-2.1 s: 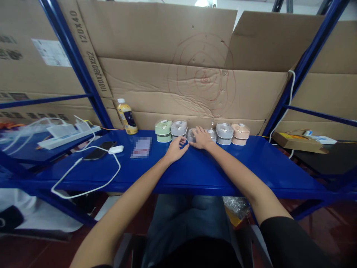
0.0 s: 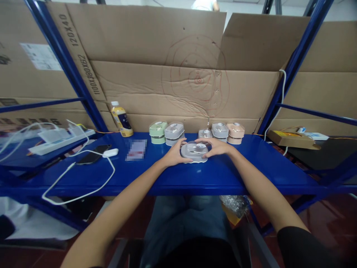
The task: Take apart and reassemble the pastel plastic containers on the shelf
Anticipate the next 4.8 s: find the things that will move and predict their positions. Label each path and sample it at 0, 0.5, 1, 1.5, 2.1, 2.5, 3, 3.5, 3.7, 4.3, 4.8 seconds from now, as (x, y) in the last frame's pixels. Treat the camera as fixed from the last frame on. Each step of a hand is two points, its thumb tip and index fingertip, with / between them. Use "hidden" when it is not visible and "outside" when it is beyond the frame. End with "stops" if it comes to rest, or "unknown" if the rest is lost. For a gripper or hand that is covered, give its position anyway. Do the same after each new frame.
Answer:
lavender plastic container: (194, 153) (194, 153) (195, 153) (194, 153) (193, 153) (190, 150) (189, 137) stops
lavender plastic container: (174, 131) (174, 131) (174, 131) (174, 131) (174, 131) (175, 130) (176, 129) (178, 124) (194, 142) (195, 154) (190, 142)
left hand: (193, 163)/(188, 139) (193, 163)/(189, 140) (192, 163)/(189, 140) (193, 162)/(189, 139) (191, 161)/(187, 140) (175, 139)/(177, 127) (183, 135)/(174, 124) (184, 133)/(175, 120) (193, 153)/(194, 133) (194, 167)/(191, 139) (188, 149)/(189, 144)
right hand: (204, 157)/(194, 142) (200, 159)/(189, 144) (199, 158)/(190, 143) (199, 159)/(189, 143) (199, 162)/(192, 143) (195, 157)/(197, 144) (191, 141)/(193, 140) (200, 135)/(202, 134) (198, 146)/(200, 128) (195, 156)/(193, 140) (206, 133)/(206, 129)

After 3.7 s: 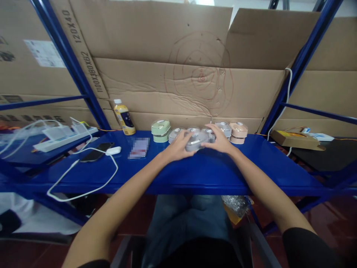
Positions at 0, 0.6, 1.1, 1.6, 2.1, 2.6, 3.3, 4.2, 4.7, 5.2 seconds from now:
lavender plastic container: (196, 141) (198, 154) (192, 142) (196, 152) (196, 153) (198, 150) hidden (208, 129) stops
lavender plastic container: (174, 136) (174, 136) (174, 136) (174, 136) (174, 136) (174, 136) (177, 139) (196, 153) (197, 149) (197, 148)
left hand: (195, 152)/(197, 133) (196, 167)/(193, 139) (191, 148)/(191, 143) (194, 159)/(192, 142) (197, 164)/(191, 139) (191, 155)/(187, 138) (185, 145)/(180, 138) (196, 165)/(195, 141) (194, 157)/(196, 151) (194, 156)/(195, 146)
right hand: (200, 146)/(202, 127) (197, 155)/(195, 139) (209, 133)/(209, 128) (201, 150)/(199, 137) (194, 162)/(190, 145) (203, 157)/(198, 141) unknown

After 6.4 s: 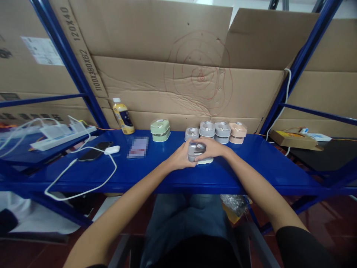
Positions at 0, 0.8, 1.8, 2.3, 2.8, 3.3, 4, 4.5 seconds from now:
lavender plastic container: (197, 153) (197, 153) (189, 126) (192, 127) stops
green plastic container: (160, 127) (160, 127) (160, 127) (159, 127) (161, 120) (195, 151) (193, 142) (195, 152)
left hand: (196, 163)/(195, 138) (197, 165)/(194, 137) (193, 129)/(181, 124) (181, 123)/(172, 116) (167, 126)/(155, 118) (198, 163)/(198, 140) (190, 148)/(192, 143) (195, 160)/(193, 142)
right hand: (196, 161)/(190, 142) (196, 162)/(191, 144) (226, 121)/(219, 125) (224, 121)/(217, 127) (219, 123)/(215, 130) (195, 164)/(190, 138) (206, 138)/(209, 129) (202, 150)/(199, 134)

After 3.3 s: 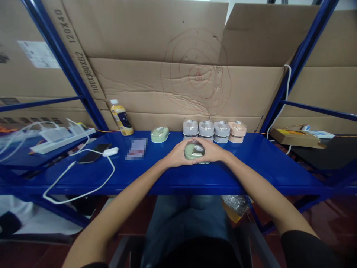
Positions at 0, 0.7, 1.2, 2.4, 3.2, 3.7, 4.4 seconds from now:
green plastic container: (194, 152) (191, 142) (194, 153) (193, 152) (179, 151) (177, 135) (175, 134)
left hand: (197, 163)/(196, 141) (189, 149)/(191, 144) (194, 160)/(192, 143) (196, 159)/(189, 138) (179, 160)/(175, 152) (174, 139)/(173, 134) (165, 136)/(154, 130)
right hand: (194, 164)/(189, 138) (206, 138)/(208, 128) (201, 151)/(198, 134) (193, 160)/(187, 140) (188, 154)/(189, 138) (193, 147)/(194, 142) (193, 147)/(195, 144)

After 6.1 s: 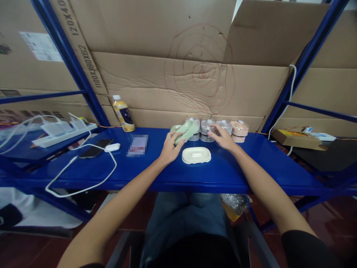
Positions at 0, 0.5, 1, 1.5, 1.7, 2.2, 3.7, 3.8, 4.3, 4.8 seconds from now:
lavender plastic container: (194, 137) (194, 137) (194, 137) (194, 137) (194, 137) (194, 137) (183, 136) (180, 136) (177, 136) (177, 136)
lavender plastic container: (207, 126) (207, 126) (207, 126) (207, 126) (207, 126) (207, 126) (199, 127) (195, 126) stops
lavender plastic container: (194, 124) (194, 124) (194, 124) (194, 124) (194, 124) (194, 124) (183, 125) (179, 125) stops
green plastic container: (175, 130) (175, 130) (175, 130) (175, 130) (175, 130) (175, 130) (170, 135) (166, 135) (163, 135) (162, 135)
green plastic container: (185, 132) (196, 152) (195, 152) (196, 152) (196, 152) (193, 153) (168, 125) (165, 124) (162, 124) (160, 124)
pink plastic container: (240, 128) (240, 128) (240, 128) (240, 128) (240, 128) (240, 128) (229, 128) (226, 128) (223, 127) (225, 111)
pink plastic container: (239, 138) (239, 138) (239, 138) (239, 138) (239, 138) (239, 138) (230, 138) (226, 138) (224, 134) (224, 134)
lavender plastic container: (224, 127) (224, 127) (224, 127) (224, 127) (224, 127) (224, 127) (215, 127) (211, 127) stops
lavender plastic container: (223, 138) (223, 138) (223, 138) (223, 138) (223, 138) (223, 138) (213, 138) (210, 138) stops
left hand: (184, 140)/(185, 135) (196, 159)/(193, 140) (198, 162)/(191, 135) (199, 163)/(195, 135) (198, 164)/(195, 136) (194, 164)/(194, 144) (164, 123)/(161, 121) (160, 123)/(157, 121) (155, 123)/(152, 122) (175, 124)/(170, 116)
right hand: (207, 133)/(208, 127) (200, 151)/(196, 135) (195, 158)/(189, 142) (195, 161)/(189, 142) (195, 162)/(189, 143) (195, 160)/(193, 140) (229, 126)/(232, 125) (226, 128)/(230, 125) (218, 133)/(228, 123) (226, 122)/(227, 112)

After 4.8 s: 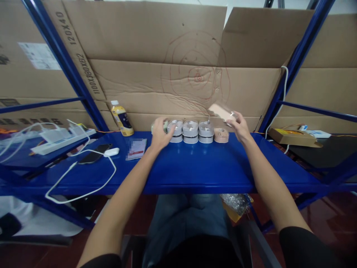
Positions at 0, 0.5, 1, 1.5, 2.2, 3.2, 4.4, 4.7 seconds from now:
pink plastic container: (222, 112) (195, 152) (196, 155) (191, 141) (194, 149) (196, 151) (231, 137) (237, 135)
left hand: (174, 127)/(169, 119) (194, 163)/(192, 139) (197, 165)/(195, 141) (189, 146)/(191, 142) (194, 156)/(195, 147) (200, 159)/(191, 137) (197, 162)/(195, 144) (197, 162)/(194, 145)
right hand: (223, 123)/(224, 113) (199, 164)/(192, 144) (203, 150)/(201, 138) (210, 141)/(211, 134) (210, 138)/(208, 127) (198, 160)/(190, 143) unknown

